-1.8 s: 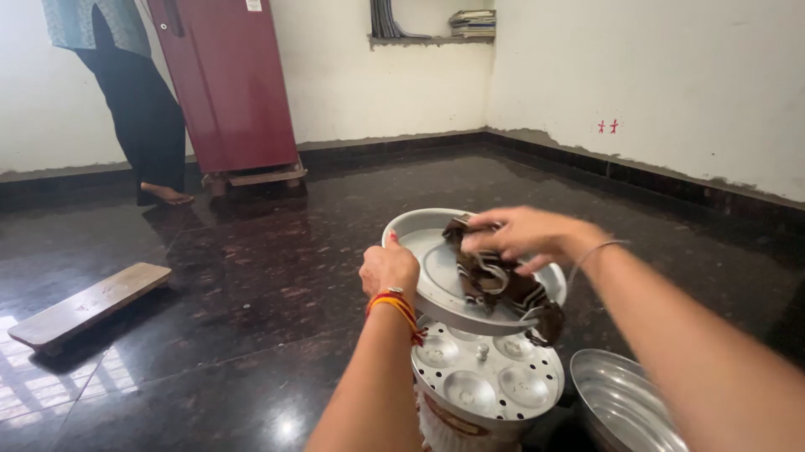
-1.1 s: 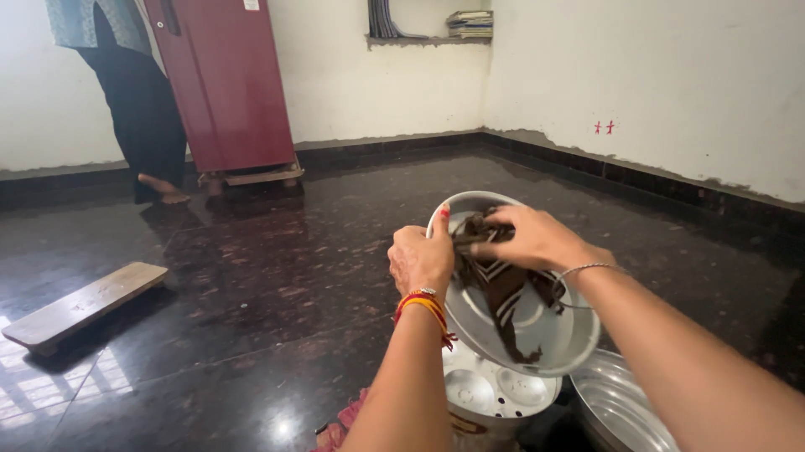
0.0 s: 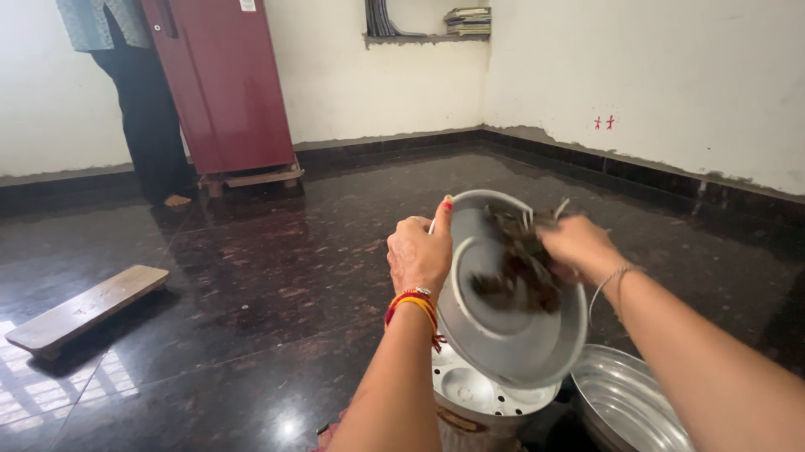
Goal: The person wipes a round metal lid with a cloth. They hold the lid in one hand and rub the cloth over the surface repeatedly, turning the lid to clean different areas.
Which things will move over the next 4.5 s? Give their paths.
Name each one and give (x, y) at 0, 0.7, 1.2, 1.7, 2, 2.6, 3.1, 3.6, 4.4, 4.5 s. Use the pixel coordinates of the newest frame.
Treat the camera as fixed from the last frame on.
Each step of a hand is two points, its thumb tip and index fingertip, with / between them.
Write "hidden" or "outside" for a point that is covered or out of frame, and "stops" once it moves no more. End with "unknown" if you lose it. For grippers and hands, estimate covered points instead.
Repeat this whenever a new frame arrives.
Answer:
round metal lid: (508, 289) (508, 297) (498, 246) (496, 300) (491, 301) (493, 300) (505, 293) (460, 251) (480, 237) (455, 252)
brown striped cloth: (521, 261) (487, 283) (495, 236) (484, 282) (493, 271) (471, 265) (519, 258) (463, 259) (490, 254) (472, 260)
left hand: (448, 201)/(439, 234) (463, 198)/(445, 221) (481, 228)/(464, 214) (451, 179)/(485, 221) (477, 202)/(476, 223) (445, 194)/(478, 219) (465, 210)/(467, 215) (382, 205)/(391, 215) (393, 197)/(408, 203) (373, 206)/(396, 212)
right hand: (535, 230)/(544, 247) (478, 222)/(468, 228) (533, 178)/(526, 179) (478, 230)/(465, 238) (501, 214)/(494, 216) (466, 256)/(458, 259) (514, 237)/(514, 240) (448, 270)/(446, 272) (476, 256)/(460, 222) (461, 271)/(430, 248)

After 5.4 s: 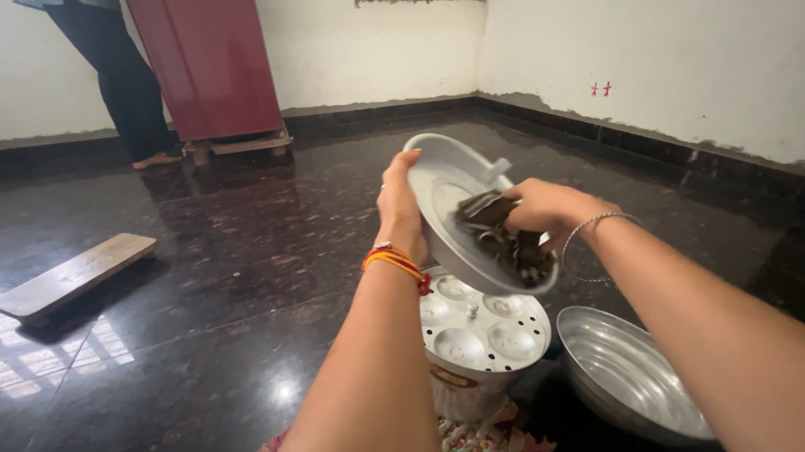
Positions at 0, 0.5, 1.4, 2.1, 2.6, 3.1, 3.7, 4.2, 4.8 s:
round metal lid: (478, 215) (467, 233) (440, 232) (419, 214) (469, 261) (465, 229) (536, 156) (518, 210) (488, 218)
brown striped cloth: (506, 234) (463, 246) (440, 202) (440, 218) (458, 241) (458, 221) (571, 188) (646, 165) (433, 196)
left hand: (411, 150)/(424, 161) (424, 154)/(436, 169) (418, 178)/(383, 173) (363, 175)/(352, 186) (432, 145)/(407, 194) (394, 172)/(403, 205) (396, 190)/(419, 208) (418, 161)/(430, 179) (380, 197)/(410, 185)
right hand: (514, 229)/(496, 208) (443, 213)/(428, 207) (430, 163)/(423, 157) (440, 234)/(427, 212) (442, 200)/(429, 192) (446, 267)/(443, 240) (622, 40)/(568, 59) (661, 117)/(674, 136) (439, 205)/(438, 164)

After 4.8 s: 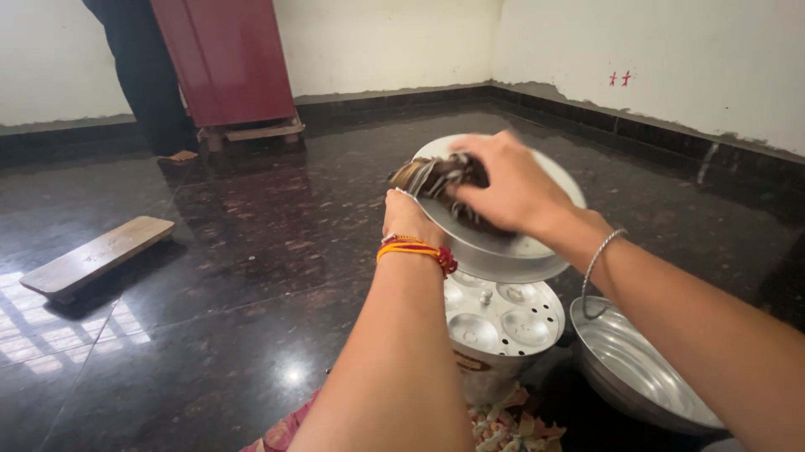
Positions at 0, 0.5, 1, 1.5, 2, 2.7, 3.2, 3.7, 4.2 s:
round metal lid: (498, 208) (520, 212) (517, 209) (492, 212) (487, 232) (490, 218) (506, 184) (447, 165) (360, 141)
brown striped cloth: (445, 183) (501, 185) (526, 195) (528, 191) (477, 187) (483, 158) (518, 161) (467, 116) (325, 67)
left hand: (393, 185)/(422, 174) (430, 190)/(448, 175) (478, 137)/(443, 134) (560, 197)/(569, 162) (511, 179)/(489, 128) (503, 177)/(510, 135) (530, 178)/(547, 140) (485, 137)/(497, 83) (340, 95)/(321, 26)
right hand: (451, 192)/(452, 152) (597, 147)/(611, 176) (594, 163)/(571, 190) (600, 174)/(556, 196) (568, 174)/(541, 189) (578, 169)/(551, 182) (600, 175)/(580, 162) (541, 132)/(510, 136) (432, 47)/(406, 73)

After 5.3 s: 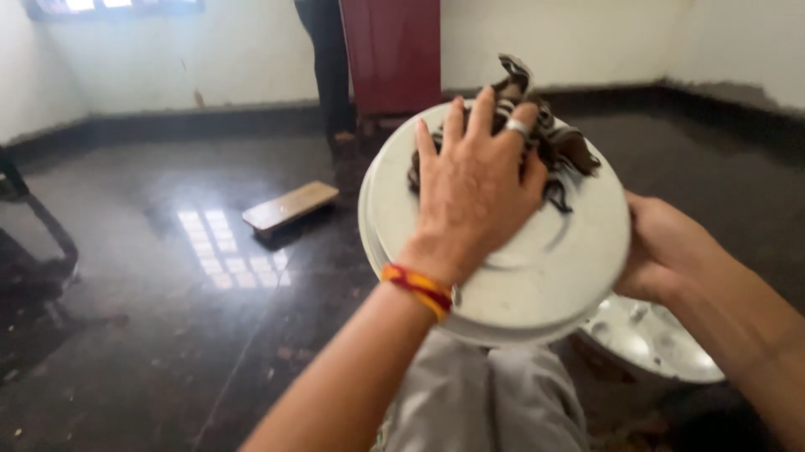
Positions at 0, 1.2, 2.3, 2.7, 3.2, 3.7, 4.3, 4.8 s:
round metal lid: (496, 220) (595, 356) (550, 330) (517, 351) (577, 338) (571, 342) (554, 340) (557, 337)
brown striped cloth: (516, 136) (522, 278) (525, 270) (519, 296) (568, 305) (587, 241) (562, 259) (576, 291)
left hand: (532, 159)/(526, 103) (444, 287)/(415, 290) (443, 235)/(435, 241) (494, 230)/(478, 198) (564, 243)/(550, 191) (551, 228)/(512, 189) (526, 227)/(485, 197) (553, 250)/(548, 230)
right hand: (601, 186)/(559, 187) (502, 340)/(500, 278) (527, 320)/(520, 281) (487, 310)/(482, 271) (541, 316)/(522, 287) (572, 271)/(581, 246) (562, 285)/(567, 267) (599, 290)/(589, 292)

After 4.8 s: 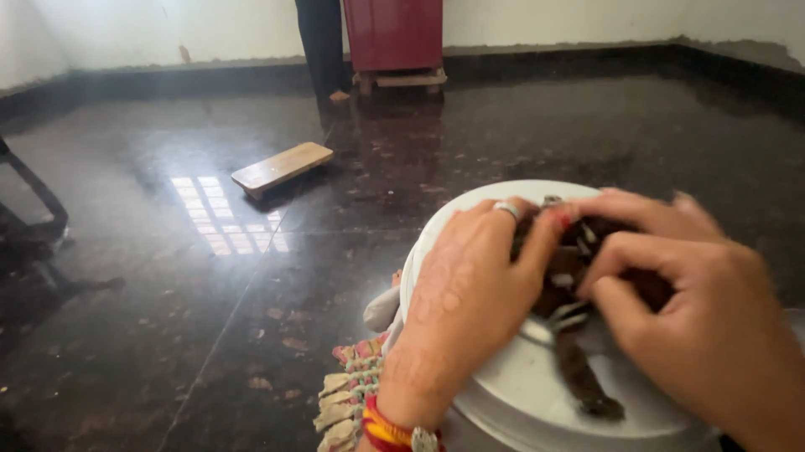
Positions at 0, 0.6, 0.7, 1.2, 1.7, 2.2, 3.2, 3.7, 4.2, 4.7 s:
round metal lid: (553, 326) (569, 338) (567, 339) (595, 323) (520, 405) outside outside outside (539, 255) (530, 86)
brown striped cloth: (576, 276) (561, 269) (566, 263) (565, 240) (501, 348) (502, 406) (505, 363) (489, 388) (474, 220) (575, 5)
left hand: (553, 231)/(547, 208) (516, 254)/(506, 213) (523, 255)/(506, 218) (518, 236)/(511, 190) (464, 348)/(456, 311) (470, 411)/(457, 368) (470, 351)/(447, 310) (417, 372)/(440, 389) (397, 198)/(440, 206) outside/(458, 9)
right hand: (601, 276)/(590, 277) (594, 274)/(565, 244) (592, 252)/(570, 236) (562, 281)/(590, 222) (502, 387)/(519, 335) outside/(534, 414) (525, 397)/(523, 354) (494, 423)/(527, 383) (446, 259)/(465, 227) (565, 6)/outside

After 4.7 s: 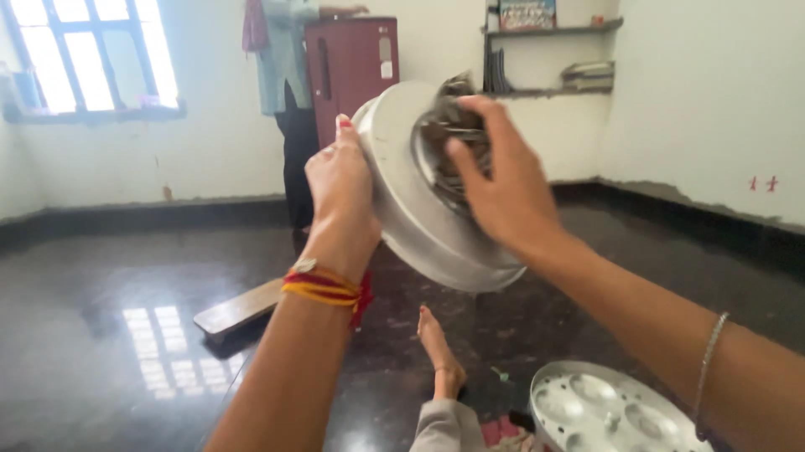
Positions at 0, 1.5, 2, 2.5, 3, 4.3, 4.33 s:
round metal lid: (443, 188) (453, 266) (441, 225) (452, 226) (449, 237) (476, 229) (480, 230)
brown striped cloth: (458, 141) (523, 190) (496, 167) (498, 163) (529, 189) (556, 177) (560, 179)
left hand: (341, 118)/(378, 134) (469, 169)/(445, 183) (397, 107)/(386, 141) (423, 127)/(403, 150) (407, 139)/(397, 156) (381, 122)/(395, 156) (394, 122)/(402, 154)
right hand: (451, 142)/(463, 98) (496, 156)/(493, 177) (469, 115)/(471, 134) (466, 118)/(468, 144) (503, 138)/(505, 174) (528, 120)/(528, 150) (527, 120)/(531, 149)

